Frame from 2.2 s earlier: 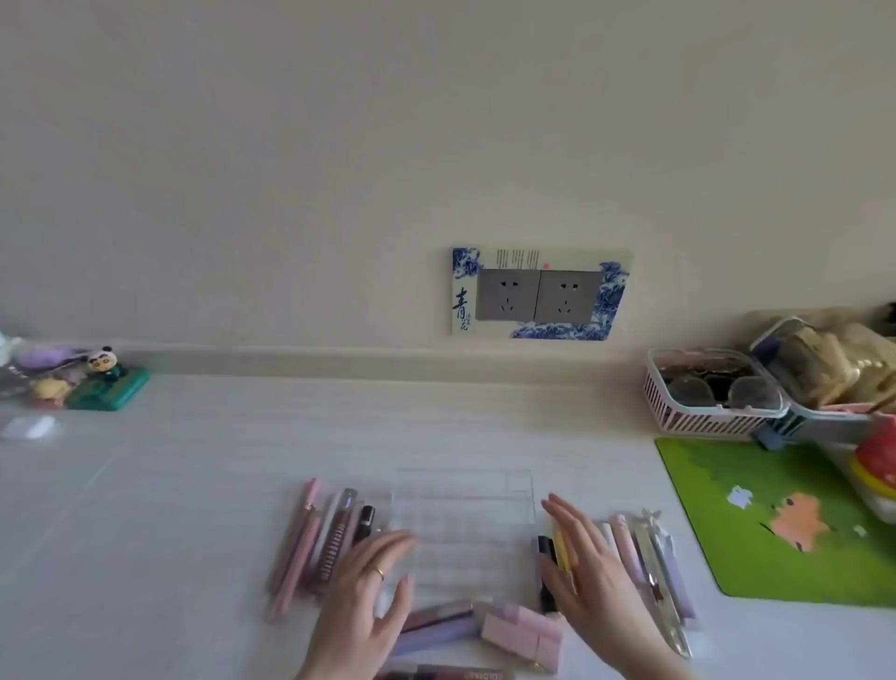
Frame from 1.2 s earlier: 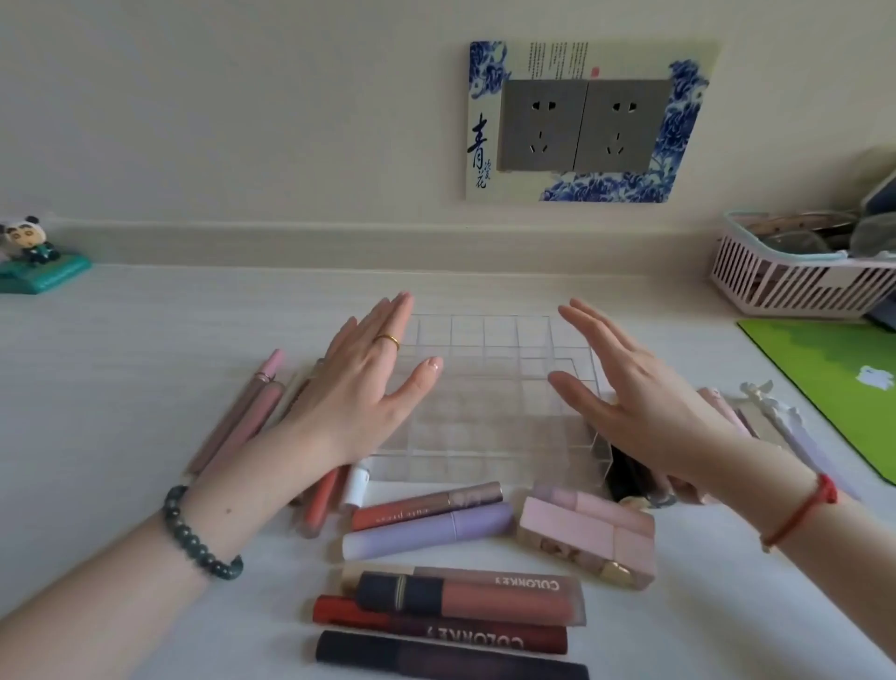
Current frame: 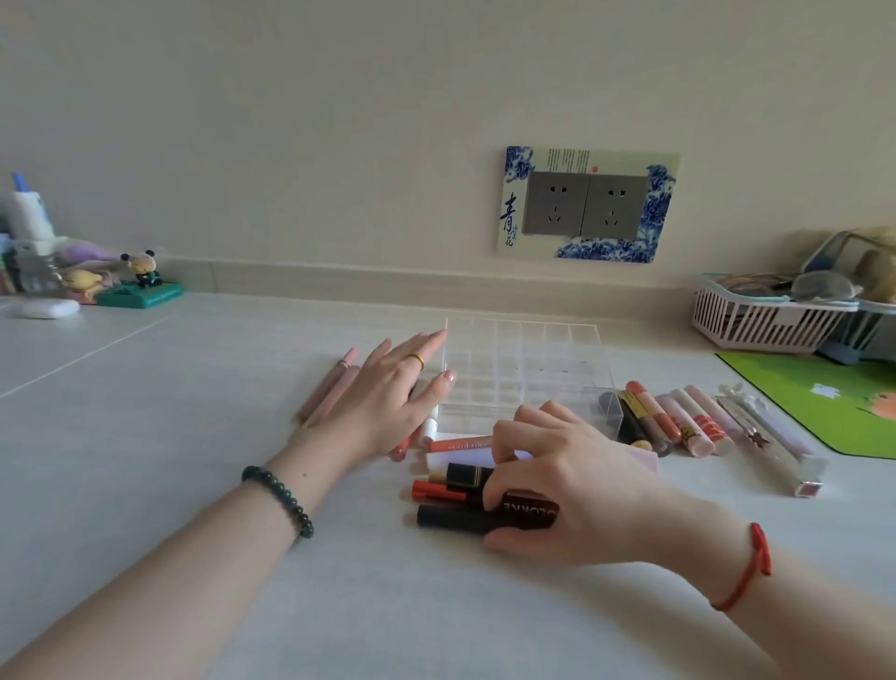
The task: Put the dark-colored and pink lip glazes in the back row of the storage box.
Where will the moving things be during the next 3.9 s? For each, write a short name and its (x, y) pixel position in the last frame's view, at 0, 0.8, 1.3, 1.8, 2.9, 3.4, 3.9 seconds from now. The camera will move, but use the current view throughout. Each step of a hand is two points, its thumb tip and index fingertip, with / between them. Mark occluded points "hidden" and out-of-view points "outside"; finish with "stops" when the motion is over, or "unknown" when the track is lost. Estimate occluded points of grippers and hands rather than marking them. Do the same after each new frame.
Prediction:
dark maroon-black slim lip glaze: (497, 522) (506, 255) (463, 295) stops
slim pink lip glaze with bear charm: (325, 386) (325, 386) (325, 386) (325, 386) (329, 375) (327, 381) (320, 346)
left hand: (450, 363)/(448, 317) (454, 377)/(443, 332) (451, 372)/(435, 347) (431, 357)/(413, 347) (323, 349)/(322, 337) (338, 365)/(326, 359) (323, 336)/(314, 322)
right hand: (484, 546)/(494, 522) (511, 246)/(516, 235) (459, 284)/(466, 272) (456, 304)/(464, 279) (468, 309)/(482, 272) (530, 386)/(524, 349) (530, 386)/(516, 361)

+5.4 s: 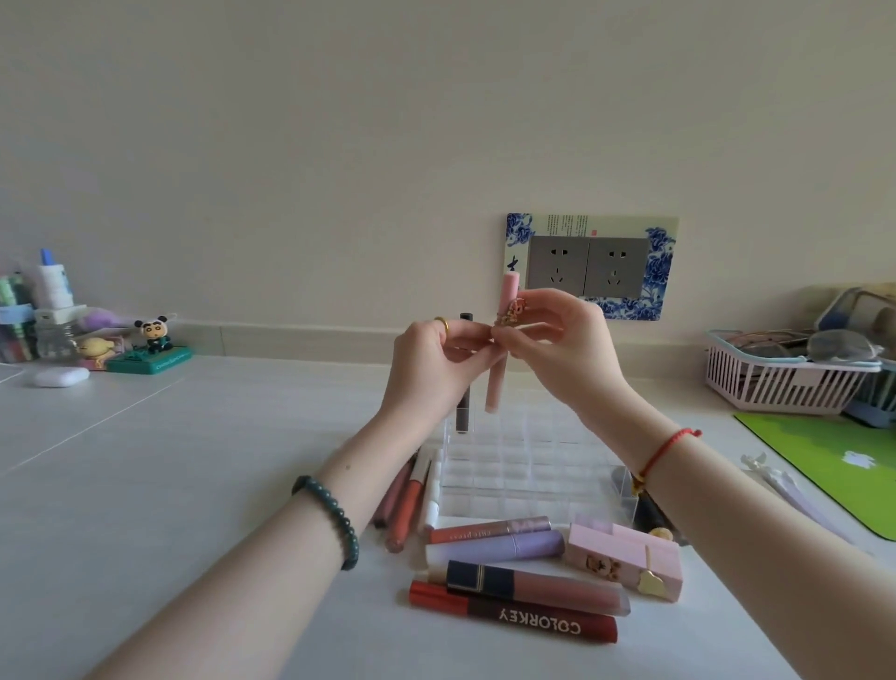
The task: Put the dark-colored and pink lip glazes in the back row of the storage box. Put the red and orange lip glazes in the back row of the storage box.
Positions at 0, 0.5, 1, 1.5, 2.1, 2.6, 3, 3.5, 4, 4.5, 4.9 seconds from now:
slim pink lip glaze with bear charm: (501, 342) (496, 360) (489, 372) stops
red COLORKEY lip glaze: (512, 614) (512, 614) (512, 614) (512, 614) (512, 614) (512, 614) (512, 614) (512, 614) (513, 626) (546, 561) (623, 357)
brown lip glaze with black cap: (538, 587) (538, 587) (538, 587) (538, 587) (538, 587) (538, 587) (532, 584) (534, 574) (512, 574) (535, 590) (535, 599)
left hand: (507, 342)/(508, 338) (422, 365)/(421, 367) (388, 386)/(388, 389) (384, 391)/(386, 394) (364, 382)/(365, 388) (396, 382)/(395, 393) (520, 589)/(521, 538) (501, 571)/(523, 556) (506, 589)/(520, 568) (503, 587)/(513, 562) (502, 614)/(516, 569)
right hand: (493, 331)/(501, 308) (489, 350)/(495, 330) (485, 367)/(491, 346) (480, 373)/(487, 349) (484, 379)/(496, 346) (546, 449)/(545, 413) (529, 617)/(518, 579) (526, 612)/(522, 591) outside/(546, 663) (562, 563)/(563, 561) (628, 373)/(594, 374)

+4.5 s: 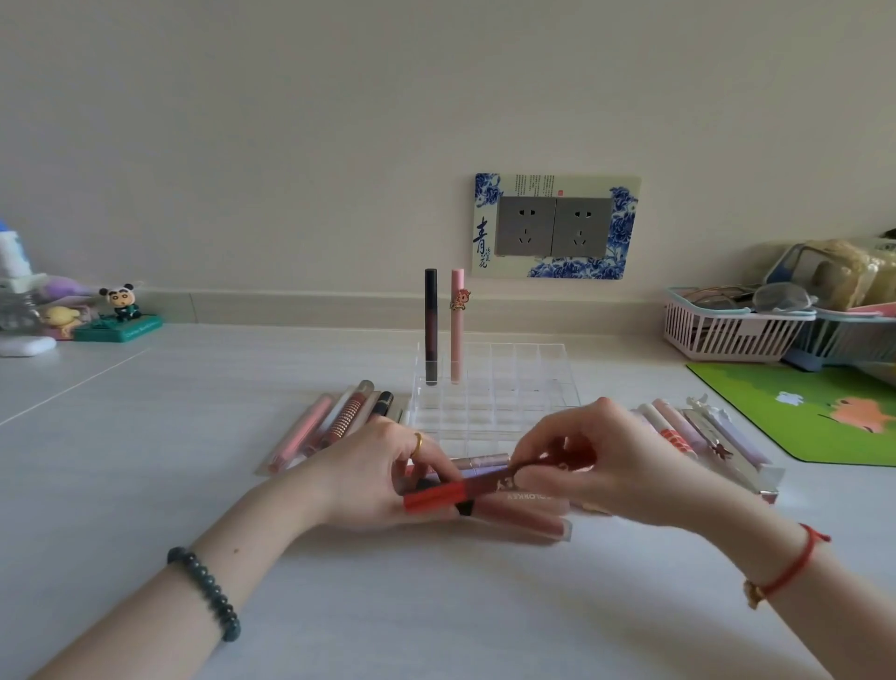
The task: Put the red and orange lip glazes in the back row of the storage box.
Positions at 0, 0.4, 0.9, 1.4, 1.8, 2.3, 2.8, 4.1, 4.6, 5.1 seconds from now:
red COLORKEY lip glaze: (497, 480) (574, 303) (521, 265) (490, 312) (485, 326) stops
peach-orange COLORKEY lip glaze: (521, 498) (521, 498) (521, 498) (521, 498) (521, 498) (521, 498) (521, 498) (471, 476) (476, 396) (528, 283)
left hand: (462, 509)/(473, 489) (461, 530)/(475, 494) (449, 539)/(475, 489) (426, 429)/(436, 393) (417, 416)/(421, 375) (416, 414)/(420, 377) (415, 416)/(420, 380) (451, 478)/(459, 463) (473, 372)/(476, 361) (397, 369)/(398, 350)
right hand: (511, 481)/(512, 479) (579, 319)/(549, 321) (503, 280)/(503, 278) (477, 325)/(480, 312) (473, 330)/(475, 327) (470, 332)/(476, 327) (470, 341)/(476, 333) (486, 479)/(482, 478) (485, 423)/(471, 405) (513, 300)/(518, 285)

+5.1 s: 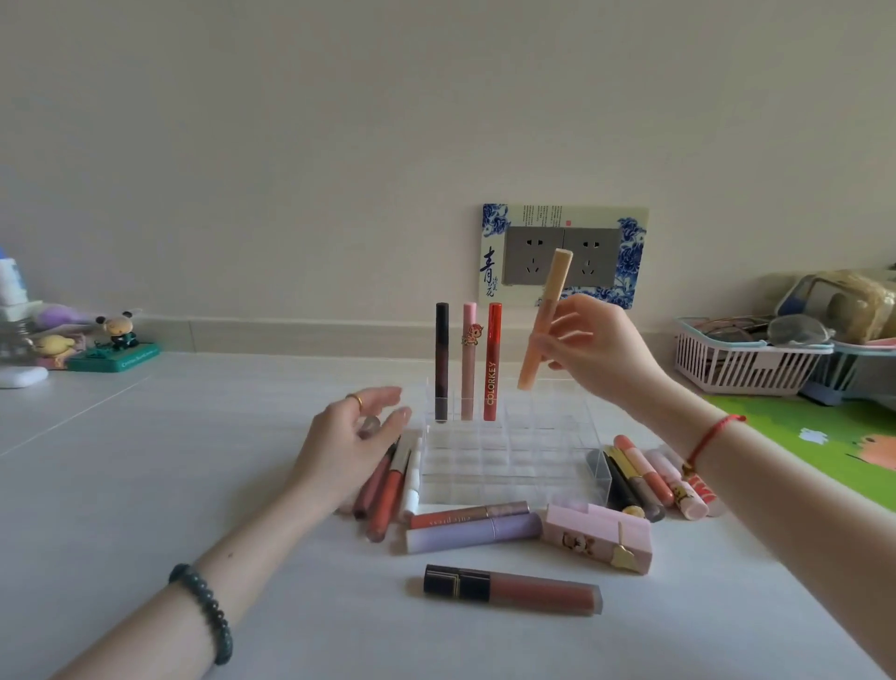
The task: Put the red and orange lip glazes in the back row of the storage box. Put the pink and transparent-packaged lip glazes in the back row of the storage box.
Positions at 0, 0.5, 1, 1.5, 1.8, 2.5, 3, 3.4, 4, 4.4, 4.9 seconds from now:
peach-orange COLORKEY lip glaze: (545, 320) (524, 353) (522, 361) (522, 362) (521, 363) (523, 356) stops
frosted pink lip glaze: (303, 474) (303, 474) (303, 474) (303, 474) (303, 474) (303, 474) (300, 476) (303, 472) (405, 362) (440, 352) (441, 373)
left hand: (407, 408)/(408, 387) (426, 451)/(424, 420) (428, 451)/(426, 420) (427, 448)/(425, 421) (394, 415)/(401, 401) (313, 431)/(307, 417) (334, 438)/(314, 457) (339, 430)/(322, 440) (402, 343)/(402, 318) (445, 333)/(433, 317) (441, 373)/(436, 357)
right hand: (529, 337)/(534, 321) (515, 363)/(517, 353) (514, 374)/(513, 363) (515, 375)/(515, 365) (518, 377)/(519, 359) (542, 502)/(534, 484) (527, 527)/(517, 520) (522, 535)/(511, 523) (443, 408)/(445, 379) (433, 389)/(436, 372) (434, 389)/(429, 384)

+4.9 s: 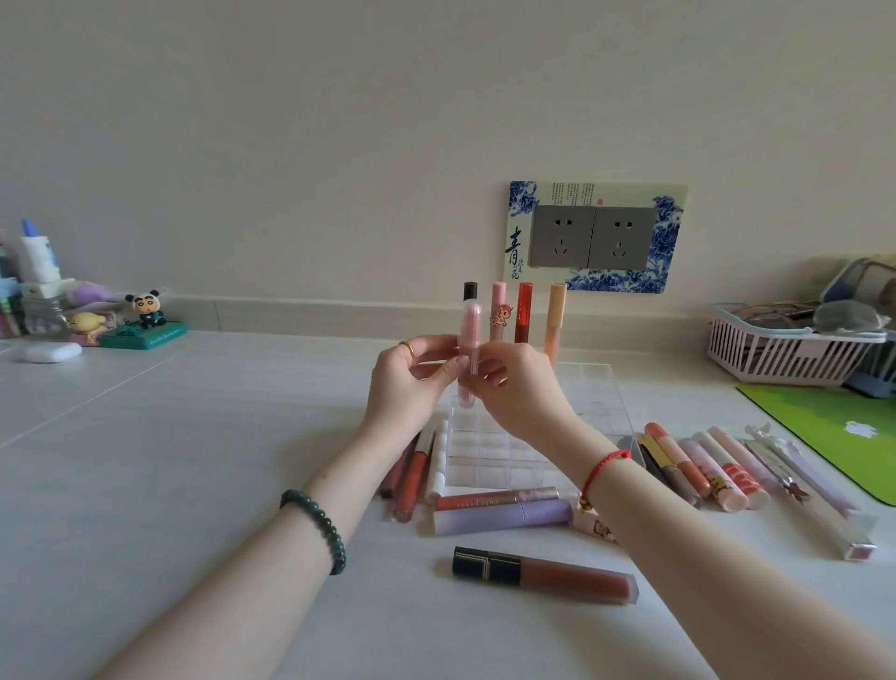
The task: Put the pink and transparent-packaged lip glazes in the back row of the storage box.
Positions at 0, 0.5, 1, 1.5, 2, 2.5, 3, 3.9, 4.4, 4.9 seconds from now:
clear square lip glaze with silver cap: (806, 499) (806, 499) (806, 499) (806, 499) (806, 499) (806, 499) (831, 510) (796, 376) (623, 307) (585, 341)
left hand: (469, 354)/(465, 338) (464, 370)/(462, 357) (463, 373)/(460, 361) (461, 378)/(458, 367) (456, 375)/(455, 365) (449, 376)/(452, 372) (456, 410)/(446, 395) stops
right hand: (461, 370)/(455, 366) (460, 377)/(458, 368) (458, 378)/(461, 366) (457, 379)/(459, 366) (464, 372)/(480, 353) (651, 369)/(648, 348) (773, 468)/(775, 463) (757, 361)/(754, 357) (613, 305)/(614, 286) (580, 335)/(583, 319)

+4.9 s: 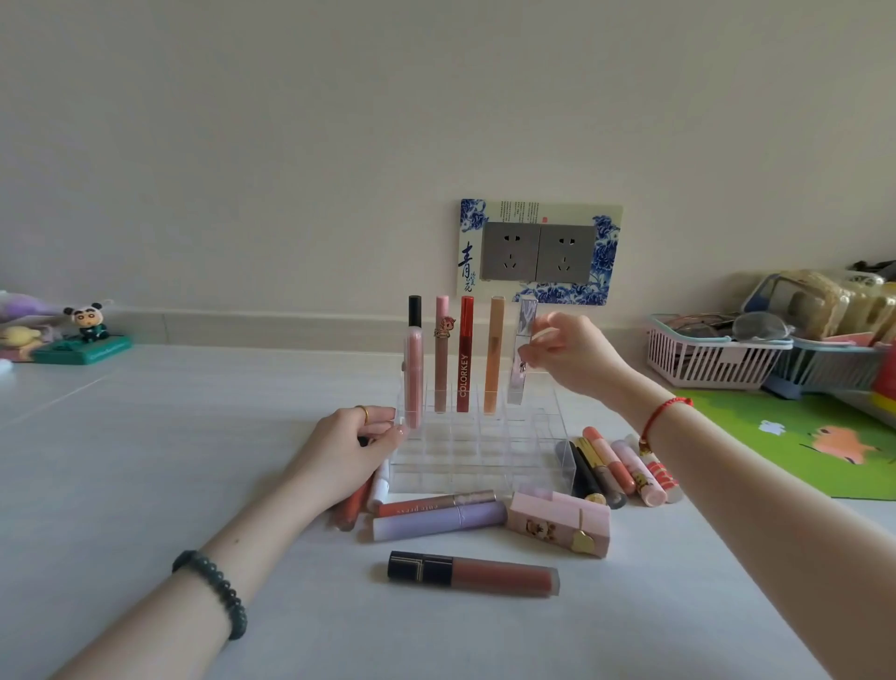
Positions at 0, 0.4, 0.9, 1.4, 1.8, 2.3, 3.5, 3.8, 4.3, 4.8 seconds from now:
lilac lip glaze with white figurine cap: (731, 473) (731, 473) (731, 473) (731, 473) (731, 473) (731, 473) (587, 324) (561, 322) (546, 359) (544, 363)
right hand: (518, 346)/(523, 330) (513, 357)/(518, 356) (515, 359)/(516, 343) (549, 346)/(546, 325) (637, 352)/(627, 336) (705, 442)/(734, 442) (572, 331)/(572, 326) (551, 331)/(553, 327) (536, 366)/(534, 364) (535, 369)/(541, 377)

